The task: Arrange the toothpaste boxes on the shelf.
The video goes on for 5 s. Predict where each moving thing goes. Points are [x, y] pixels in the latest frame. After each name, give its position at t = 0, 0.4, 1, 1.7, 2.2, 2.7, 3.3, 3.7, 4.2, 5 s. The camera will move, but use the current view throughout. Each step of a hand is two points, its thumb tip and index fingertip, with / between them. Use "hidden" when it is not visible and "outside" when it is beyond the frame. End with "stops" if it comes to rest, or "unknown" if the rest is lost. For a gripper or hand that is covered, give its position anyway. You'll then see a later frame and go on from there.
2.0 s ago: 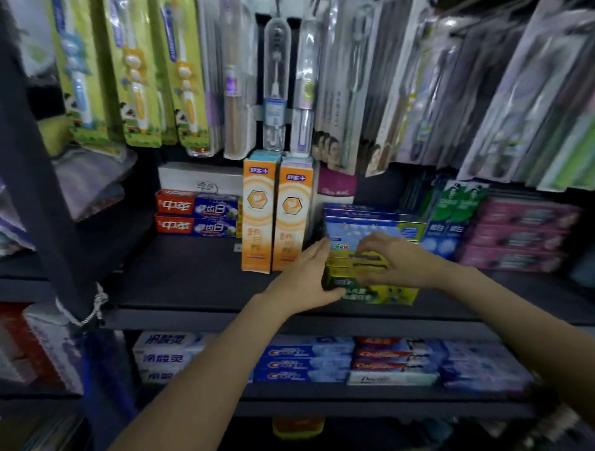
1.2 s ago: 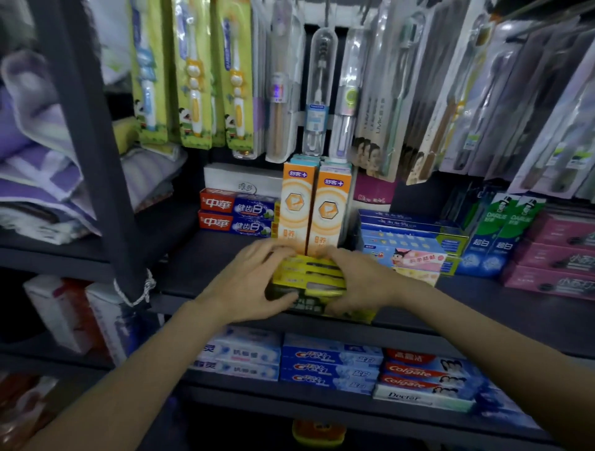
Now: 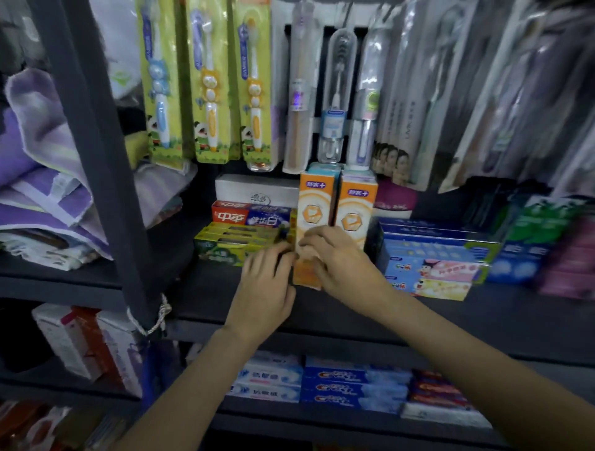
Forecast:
light blue cartoon toothpaste boxes: [430, 270] [430, 270] [438, 271] [421, 309] [258, 289] [224, 264] [222, 257] [220, 259] [218, 268] [347, 267]
left hand: [287, 281]/[294, 256] [376, 295]/[385, 260] [417, 287]/[402, 256] [380, 324]/[376, 284] [225, 295]/[213, 272] [222, 292]/[193, 265] [214, 283]/[208, 271] [213, 290]/[206, 279] [208, 287]/[199, 274] [249, 267]/[259, 218]
right hand: [315, 259]/[303, 246] [437, 282]/[433, 240] [447, 294]/[466, 244] [443, 328]/[449, 278] [290, 303]/[300, 255] [266, 277]/[271, 237] [242, 278]/[250, 222] [241, 281]/[251, 234] [233, 291]/[245, 242] [368, 291]/[367, 234]

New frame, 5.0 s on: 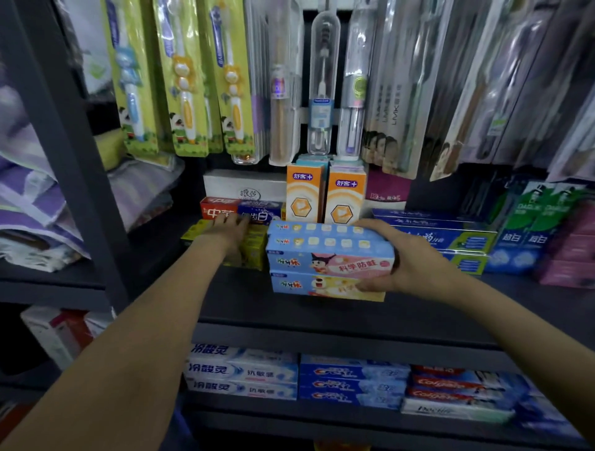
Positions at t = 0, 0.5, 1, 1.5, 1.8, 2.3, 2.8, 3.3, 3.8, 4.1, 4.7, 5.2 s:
yellow-green toothpaste boxes: [228, 245] [208, 276] [207, 277] [213, 267] [218, 263] [221, 260] [217, 253] [227, 265] [223, 263] stops
light blue cartoon toothpaste boxes: [330, 260] [267, 212] [215, 226] [221, 225] [217, 223] [220, 224] [220, 224] [230, 226] [224, 226] [199, 217] [222, 225] [226, 224]
red and blue Zhonghua toothpaste box: [242, 209] [242, 209] [242, 209] [242, 209] [242, 209] [234, 205] [234, 206] [231, 203] [231, 204] [213, 188] [353, 302] [373, 295]
left hand: [237, 264]/[247, 214] [220, 297]/[236, 247] [213, 302]/[229, 242] [211, 284]/[224, 233] [209, 275]/[229, 229] [224, 265]/[215, 210] [217, 273]/[211, 237] [234, 276]/[224, 205] [237, 284]/[230, 210] [237, 281]/[227, 216] [231, 280]/[224, 233] [228, 289]/[225, 233]
right hand: [356, 285]/[352, 226] [292, 241]/[301, 172] [235, 240]/[241, 198] [260, 237]/[248, 211] [258, 241]/[245, 211] [254, 219]/[257, 200] [230, 272]/[252, 232] [250, 211]/[255, 194] [250, 212]/[251, 208] [225, 198]/[230, 180] [365, 289]/[352, 265] [231, 232]/[236, 210]

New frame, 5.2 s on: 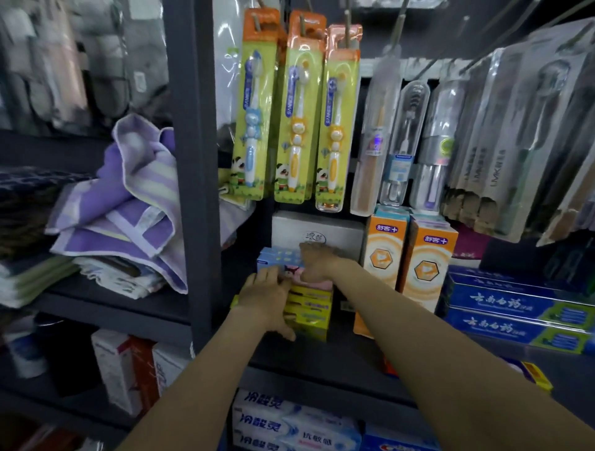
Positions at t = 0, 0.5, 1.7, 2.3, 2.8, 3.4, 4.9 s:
yellow-green toothpaste boxes: [288, 309] [293, 330] [295, 338] [283, 331] [286, 330] [288, 341] [288, 296]
light blue cartoon toothpaste boxes: [293, 266] [297, 285] [295, 290] [295, 290] [295, 290] [297, 288] [295, 258]
red and blue Zhonghua toothpaste box: hidden [301, 263] [301, 265] [352, 285] [551, 356] [556, 362] [556, 362]
left hand: [296, 336]/[293, 275] [289, 354]/[288, 268] [275, 364]/[287, 294] [279, 338]/[280, 290] [302, 337]/[292, 289] [289, 331]/[291, 290] [270, 310]/[286, 270]
right hand: [298, 275]/[302, 252] [311, 299]/[313, 291] [311, 270]/[307, 265] [366, 269]/[360, 268] outside/[574, 341] [306, 301]/[311, 293] [319, 267]/[309, 249]

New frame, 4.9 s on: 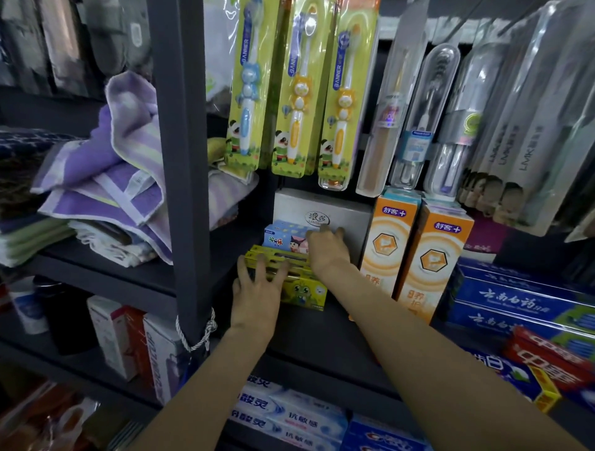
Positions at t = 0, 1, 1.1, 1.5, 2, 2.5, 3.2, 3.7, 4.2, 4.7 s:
red and blue Zhonghua toothpaste box: [493, 368] [493, 368] [493, 368] [493, 368] [483, 386] outside outside outside outside outside
red and blue Zhonghua toothpaste box: [562, 364] [562, 364] [562, 364] [562, 364] [588, 383] [577, 352] outside outside stops
left hand: [265, 290]/[284, 250] [273, 292]/[285, 248] [269, 291]/[272, 248] [276, 295]/[272, 250] [452, 362]/[465, 313] outside outside outside outside outside
right hand: [320, 250]/[311, 230] [285, 270]/[325, 231] [280, 277]/[326, 234] [295, 285]/[324, 235] [568, 350]/[564, 315] outside outside outside outside outside

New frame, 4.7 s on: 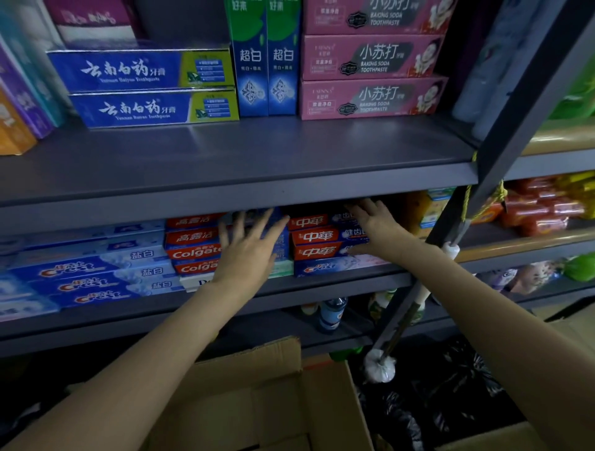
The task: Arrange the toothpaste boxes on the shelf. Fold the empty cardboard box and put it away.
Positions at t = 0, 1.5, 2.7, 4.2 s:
empty cardboard box with green stripe: [260, 402] [260, 402] [260, 402] outside
left hand: [273, 245]/[282, 206] [209, 281]/[180, 247] [89, 310]/[60, 271] unknown
right hand: [346, 247]/[345, 199] [286, 245]/[266, 207] [264, 307]/[239, 246] unknown

